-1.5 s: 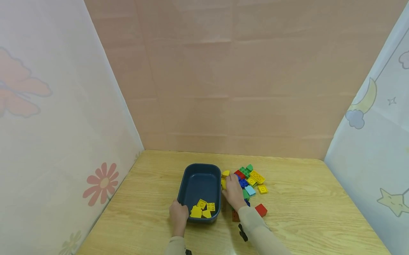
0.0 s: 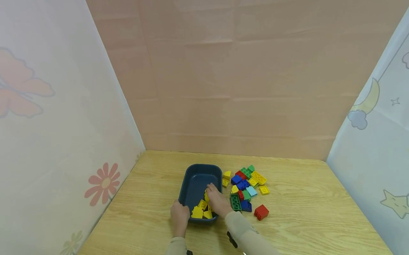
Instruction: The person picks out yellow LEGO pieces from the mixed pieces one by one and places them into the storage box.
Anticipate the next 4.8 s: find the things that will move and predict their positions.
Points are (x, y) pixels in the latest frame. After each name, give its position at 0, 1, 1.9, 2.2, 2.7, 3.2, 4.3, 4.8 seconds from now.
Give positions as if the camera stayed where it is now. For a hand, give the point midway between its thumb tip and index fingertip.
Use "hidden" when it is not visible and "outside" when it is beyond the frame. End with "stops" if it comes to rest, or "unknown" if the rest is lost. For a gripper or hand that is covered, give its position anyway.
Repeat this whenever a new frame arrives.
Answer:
right hand: (211, 198) (211, 204) (215, 188) (227, 186) (232, 191) (232, 191) stops

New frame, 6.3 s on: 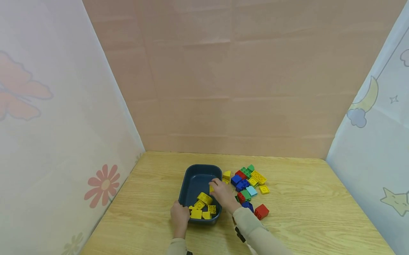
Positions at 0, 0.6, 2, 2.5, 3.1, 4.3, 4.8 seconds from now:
yellow wedge-shaped LEGO brick: (212, 188) (213, 195) stops
long flat yellow LEGO piece: (258, 177) (258, 177) (258, 177) (258, 177) (258, 177) (258, 176) (249, 167)
right hand: (212, 191) (213, 199) (216, 195) (241, 186) (257, 181) (264, 178) (253, 171)

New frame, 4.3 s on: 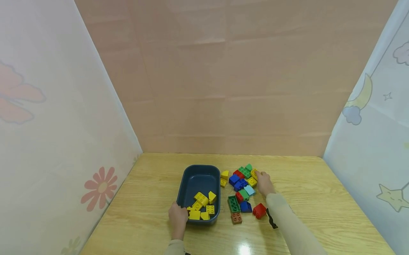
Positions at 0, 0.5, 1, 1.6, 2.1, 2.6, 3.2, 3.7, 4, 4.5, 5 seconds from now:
long flat yellow LEGO piece: (256, 175) (247, 166) (220, 167) (202, 186) (200, 195) stops
right hand: (262, 177) (251, 171) (224, 172) (206, 191) (203, 199) (203, 200) (203, 199) (215, 189) (229, 182) (253, 185) (263, 193)

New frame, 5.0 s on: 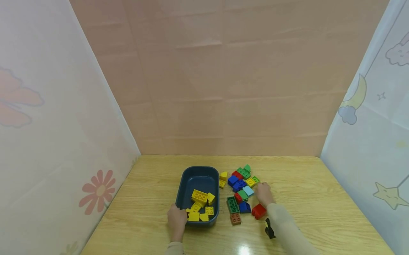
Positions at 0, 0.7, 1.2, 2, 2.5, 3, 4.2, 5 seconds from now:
flat square yellow LEGO piece: (260, 189) (258, 189) (255, 188) (234, 182) (219, 183) (206, 193) (213, 205) (213, 205)
right hand: (262, 193) (263, 198) (259, 193) (236, 184) (219, 187) (207, 199) (223, 192) (251, 184)

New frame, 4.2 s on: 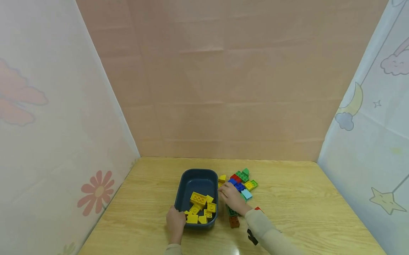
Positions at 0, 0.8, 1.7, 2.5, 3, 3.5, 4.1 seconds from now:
square yellow LEGO brick: (249, 186) hidden (248, 187) (245, 186) (245, 184) (229, 177) (211, 186)
right hand: (222, 195) (249, 187) (252, 189) (247, 189) (247, 188) (229, 179) (211, 192)

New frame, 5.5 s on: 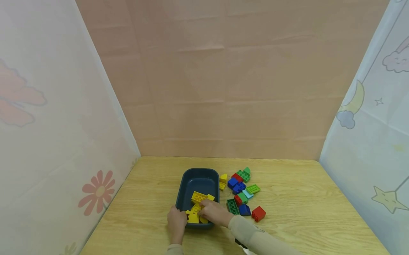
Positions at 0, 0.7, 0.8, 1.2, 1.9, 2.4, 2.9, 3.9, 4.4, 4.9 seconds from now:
small yellow LEGO piece: (222, 186) (222, 186) (222, 186) (222, 186) (223, 185) (222, 185) (223, 187) (207, 185) (195, 203) (195, 209)
right hand: (202, 220) (205, 201) (210, 195) (225, 188) (225, 192) (224, 193) (225, 198) (208, 191) (194, 211) (196, 216)

